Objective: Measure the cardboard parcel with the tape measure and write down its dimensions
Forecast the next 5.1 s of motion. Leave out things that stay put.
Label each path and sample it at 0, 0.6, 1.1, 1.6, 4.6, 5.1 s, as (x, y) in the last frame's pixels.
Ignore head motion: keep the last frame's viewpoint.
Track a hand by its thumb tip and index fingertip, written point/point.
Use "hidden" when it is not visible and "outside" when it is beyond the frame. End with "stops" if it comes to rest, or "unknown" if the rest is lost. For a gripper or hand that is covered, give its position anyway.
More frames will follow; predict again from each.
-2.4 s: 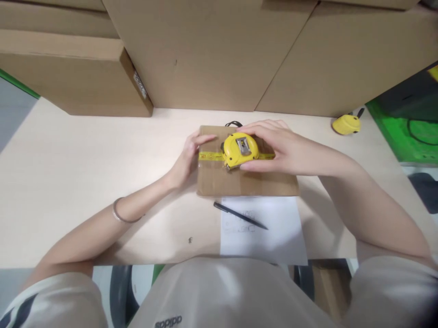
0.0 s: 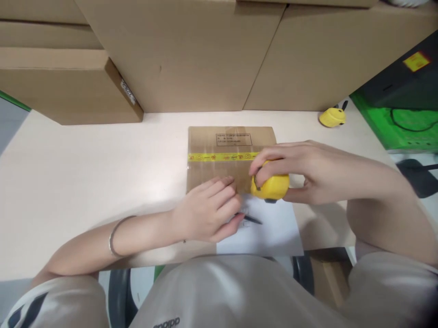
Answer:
yellow tape measure with black strap: (270, 185) (249, 107) (268, 178) (304, 139) (240, 149) (240, 149)
black pen: (249, 218) (249, 218) (249, 218) (249, 218) (249, 218) (318, 222)
left hand: (244, 216)/(240, 204) (246, 210)/(257, 188) (241, 209)/(249, 185) (185, 135)/(202, 138) (189, 134)/(197, 129) (193, 139)/(194, 133)
right hand: (278, 186)/(262, 189) (254, 112)/(238, 110) (277, 184)/(262, 174) (302, 139)/(297, 142) (252, 192)/(262, 193) (265, 221)/(272, 220)

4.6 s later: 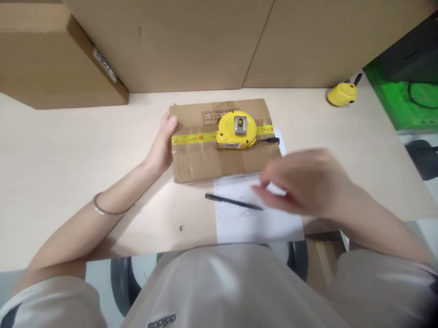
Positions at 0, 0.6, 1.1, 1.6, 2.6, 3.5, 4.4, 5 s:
yellow tape measure with black strap: (237, 130) (237, 130) (237, 130) (237, 130) (237, 130) (237, 130) (236, 135) (178, 130)
black pen: (234, 201) (320, 208) (297, 200) (298, 204) (298, 200) (301, 201) (233, 193) (233, 193)
left hand: (176, 114)/(187, 109) (182, 120)/(184, 114) (183, 121)/(184, 115) (184, 123)/(184, 115) (183, 124)/(184, 115) (182, 124)/(183, 118) (181, 130)/(186, 121) (148, 118)/(180, 116)
right hand: (250, 178)/(261, 179) (264, 208)/(271, 207) (251, 201)/(260, 205) (250, 201)/(261, 205) (251, 198)/(260, 202) (254, 201)/(263, 203) (239, 146)/(248, 126) (177, 143)/(163, 120)

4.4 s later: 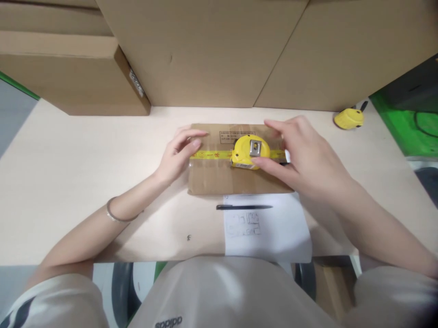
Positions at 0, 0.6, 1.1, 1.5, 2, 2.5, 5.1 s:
yellow tape measure with black strap: (250, 152) (198, 144) (321, 142) (264, 139) (289, 180) (266, 170) hidden
cardboard parcel with yellow tape: (240, 159) (240, 159) (240, 159) (240, 159) (240, 159) (240, 159) (264, 156)
left hand: (199, 143)/(204, 136) (172, 131)/(199, 130) (192, 147)/(202, 136) (192, 147)/(202, 136) (219, 190)/(238, 162) (238, 211)/(260, 195) (214, 194)/(211, 140)
right hand: (254, 163)/(262, 145) (198, 156)/(187, 135) (307, 154)/(303, 137) (257, 154)/(249, 134) (281, 181)/(270, 178) (280, 170)/(257, 175) unknown

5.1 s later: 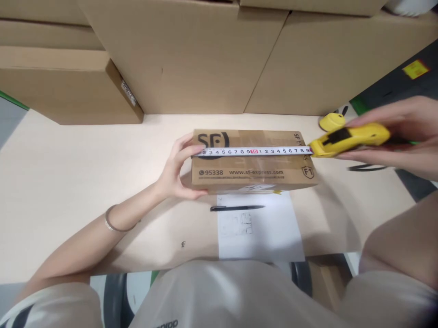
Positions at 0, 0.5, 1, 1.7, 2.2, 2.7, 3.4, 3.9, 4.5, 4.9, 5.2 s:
yellow tape measure with black strap: hidden hidden (267, 76) (227, 149) (227, 149) (227, 149) (227, 149) (227, 149) (227, 149) (212, 148) (203, 153)
cardboard parcel with yellow tape: (253, 161) (253, 161) (232, 160) (231, 165) stops
black pen: (237, 208) (237, 208) (237, 208) (237, 208) (277, 237) (276, 225) (276, 228) (246, 219) (244, 211) stops
left hand: (206, 200)/(201, 147) (205, 197)/(197, 141) (184, 139)/(193, 124) (191, 135)/(200, 131) (194, 145)/(200, 140) (193, 144)/(200, 143) (195, 145)/(201, 143) (194, 145)/(200, 143) (193, 147)/(200, 140) (171, 138)/(195, 140) (179, 149)/(195, 141)

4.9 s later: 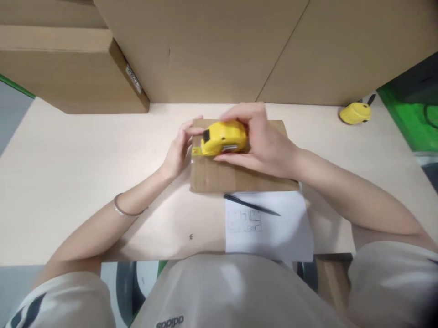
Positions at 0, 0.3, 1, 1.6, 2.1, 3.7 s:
yellow tape measure with black strap: (224, 138) (213, 144) (319, 144) (275, 164) (281, 136) (299, 177)
left hand: (180, 128)/(205, 130) (188, 140)/(204, 132) (196, 149)/(207, 133) (214, 153)/(226, 135) (250, 213)/(271, 198) (242, 194)/(241, 165)
right hand: (220, 153)/(215, 121) (216, 154)/(200, 130) (306, 158)/(295, 135) (280, 170)/(258, 163) (293, 141)/(274, 146) (306, 190)/(295, 175)

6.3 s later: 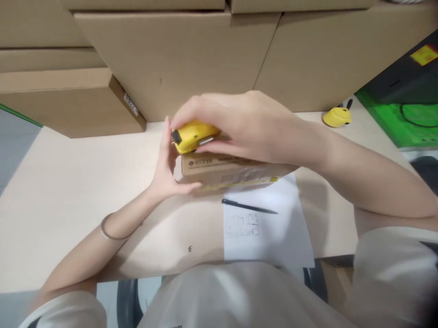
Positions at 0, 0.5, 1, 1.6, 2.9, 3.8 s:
yellow tape measure with black strap: (194, 136) (229, 162) stops
black pen: (249, 207) (249, 207) (249, 207) (285, 239) (271, 229) (274, 226)
white sheet of paper with notes: (266, 222) (266, 222) (266, 222) (266, 222) (266, 222) (263, 214)
left hand: (201, 191)/(178, 127) (192, 142)/(205, 146) (196, 156)/(193, 135) (193, 155)/(192, 142) (181, 195)/(191, 185) (221, 258)/(237, 246)
right hand: (203, 140)/(175, 126) (221, 160)/(214, 150) (265, 218)/(272, 222) (273, 222)/(267, 217) (237, 228)/(244, 227) (245, 227)/(250, 229)

